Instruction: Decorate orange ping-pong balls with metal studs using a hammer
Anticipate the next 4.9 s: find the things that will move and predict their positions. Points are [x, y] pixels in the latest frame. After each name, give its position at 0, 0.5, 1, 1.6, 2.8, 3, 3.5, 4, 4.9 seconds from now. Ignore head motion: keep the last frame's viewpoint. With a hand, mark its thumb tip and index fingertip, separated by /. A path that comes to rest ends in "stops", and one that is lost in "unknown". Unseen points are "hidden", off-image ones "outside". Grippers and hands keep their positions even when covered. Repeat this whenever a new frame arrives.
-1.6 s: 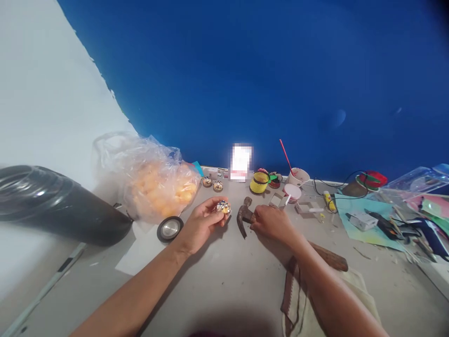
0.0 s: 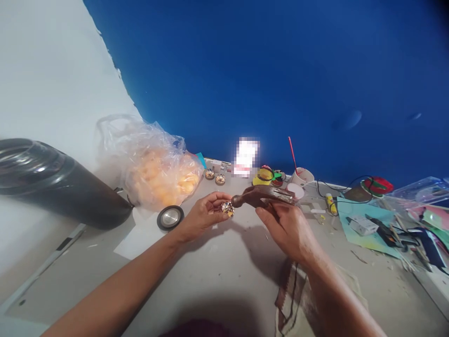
claw hammer with wooden handle: [275, 199] [271, 207] [270, 212] [298, 230] [284, 231] stops
stud-covered orange ball: [228, 209] [226, 210] [226, 210] [212, 197] hidden hidden [205, 194] [209, 199] [217, 210]
left hand: [232, 217]/[233, 201] [232, 218]/[231, 203] [231, 219]/[235, 205] [219, 202]/[217, 190] [210, 202]/[213, 209] [213, 204]/[214, 210] [217, 199]/[213, 200] [228, 211]/[220, 208] [225, 217]/[222, 203]
right hand: [259, 210]/[253, 207] [255, 213]/[251, 209] [253, 216]/[248, 209] [259, 211]/[263, 208] [252, 215]/[257, 211] [253, 215]/[257, 212] [252, 208]/[254, 208] [225, 209]/[223, 211] [228, 212]/[230, 217]

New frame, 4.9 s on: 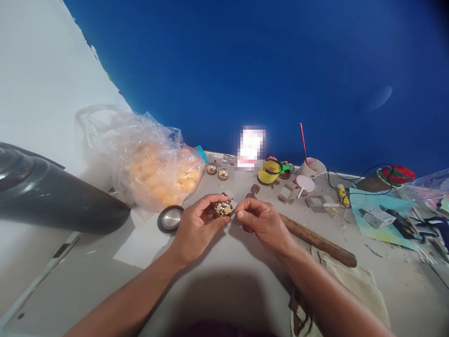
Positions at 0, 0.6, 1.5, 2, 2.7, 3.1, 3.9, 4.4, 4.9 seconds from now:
stud-covered orange ball: [222, 210] [225, 213] [229, 218] [227, 214] [228, 214] [227, 214] [224, 217] stops
left hand: [232, 218]/[227, 201] [228, 216]/[230, 204] [223, 217]/[235, 209] [232, 220]/[229, 204] [237, 224]/[231, 205] [237, 221]/[232, 204] [232, 222]/[233, 206] [231, 223]/[232, 205] [233, 224]/[236, 207]
right hand: [235, 213]/[238, 217] [232, 215]/[235, 221] [231, 213]/[238, 225] [236, 207]/[239, 221] [235, 209]/[241, 222] [235, 212]/[238, 213] [236, 217]/[227, 220] [239, 221]/[229, 223] [241, 219]/[233, 222]

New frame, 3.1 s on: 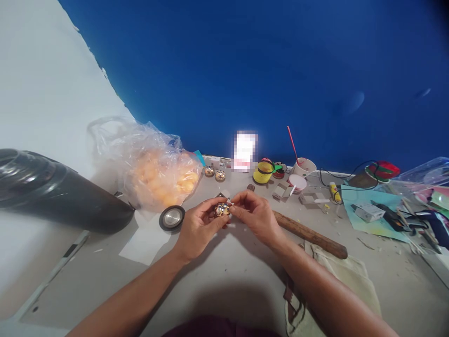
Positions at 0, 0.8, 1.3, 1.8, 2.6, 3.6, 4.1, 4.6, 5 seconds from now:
claw hammer with wooden handle: [288, 224] [288, 224] [288, 224] [288, 224] [288, 224] [288, 224] [288, 224] [287, 222] [270, 198]
stud-covered orange ball: [222, 211] [220, 213] [219, 215] [221, 215] [220, 217] [224, 219] [223, 206] [221, 202] [219, 201]
small metal stud: [230, 206] hidden hidden hidden hidden [233, 215] [245, 235] [254, 251] [260, 262]
left hand: [230, 216]/[227, 201] [227, 217]/[228, 203] [225, 218]/[227, 202] [227, 219]/[230, 204] [225, 221]/[229, 208] [227, 225]/[231, 206] [226, 214]/[228, 196] [221, 206]/[223, 196] [223, 207]/[219, 195]
right hand: [229, 208]/[232, 209] [229, 211]/[221, 214] [231, 214]/[223, 217] [234, 213]/[226, 216] [233, 218]/[224, 222] [234, 221]/[240, 219] [252, 200]/[257, 204] [262, 214]/[263, 209] [258, 199]/[260, 205]

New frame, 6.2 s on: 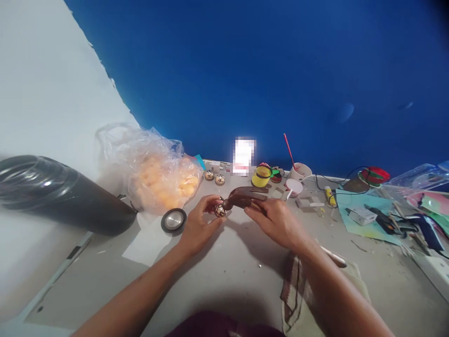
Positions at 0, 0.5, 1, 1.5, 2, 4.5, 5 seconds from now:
claw hammer with wooden handle: [261, 202] [295, 223] [289, 219] [288, 218] [287, 216] [291, 226] [292, 226]
stud-covered orange ball: [220, 211] [220, 185] [228, 183] stops
left hand: [222, 216]/[219, 199] [219, 191]/[225, 181] [229, 184]/[233, 182] [249, 257]/[252, 253] [252, 260]/[256, 261] unknown
right hand: [251, 207]/[253, 217] [257, 197]/[263, 205] [257, 197]/[260, 206] [259, 196]/[261, 203] [257, 198]/[259, 201] [259, 226]/[262, 217] [257, 226]/[262, 216]

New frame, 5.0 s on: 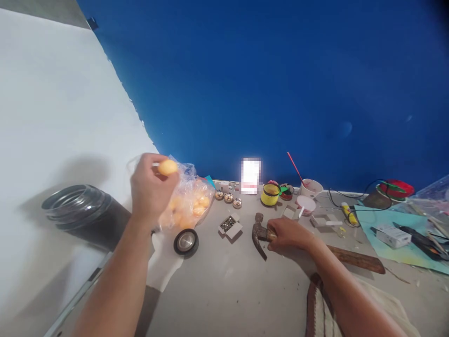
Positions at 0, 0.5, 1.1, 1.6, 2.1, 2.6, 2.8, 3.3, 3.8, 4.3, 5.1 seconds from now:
plain orange ping-pong ball: [168, 168] [207, 228] [219, 237] [222, 246] [226, 251] [221, 248] [227, 263] [223, 258] hidden hidden hidden
left hand: [177, 175]/[169, 163] [210, 209]/[210, 223] [225, 226]/[225, 234] [228, 226]/[227, 247] [236, 237]/[242, 230] [231, 235]/[232, 237] [242, 253]/[244, 258] [236, 241]/[234, 253] [223, 225]/[224, 233] [224, 218]/[224, 227] [232, 223]/[231, 222]
right hand: [271, 248]/[275, 237] [265, 238]/[272, 232] stops

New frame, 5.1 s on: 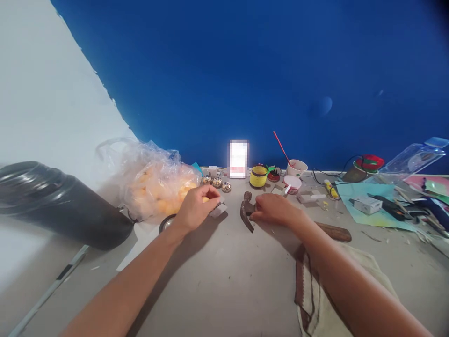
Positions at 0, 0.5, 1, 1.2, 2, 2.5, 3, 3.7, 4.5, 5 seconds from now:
plain orange ping-pong ball: hidden [214, 231] [210, 223] [221, 225] [225, 213] [223, 213] [222, 213] [225, 215] stops
small metal stud: hidden [220, 217] [230, 207] [234, 204] [232, 210] [230, 212] stops
left hand: [220, 202]/[219, 201] [227, 219]/[222, 215] [218, 210]/[215, 211] [225, 220]/[226, 216] [228, 216]/[226, 204] [231, 218]/[225, 208] [231, 221]/[224, 209] [231, 221]/[229, 209] [229, 220]/[227, 207] [231, 223]/[225, 213]
right hand: [254, 215]/[260, 211] [222, 220]/[223, 220] [232, 202]/[238, 203] [233, 201]/[237, 203] [232, 210]/[233, 210] [228, 213]/[232, 214] [227, 215]/[231, 215] [235, 216]/[236, 214] [234, 216]/[235, 215] [231, 217]/[232, 217]

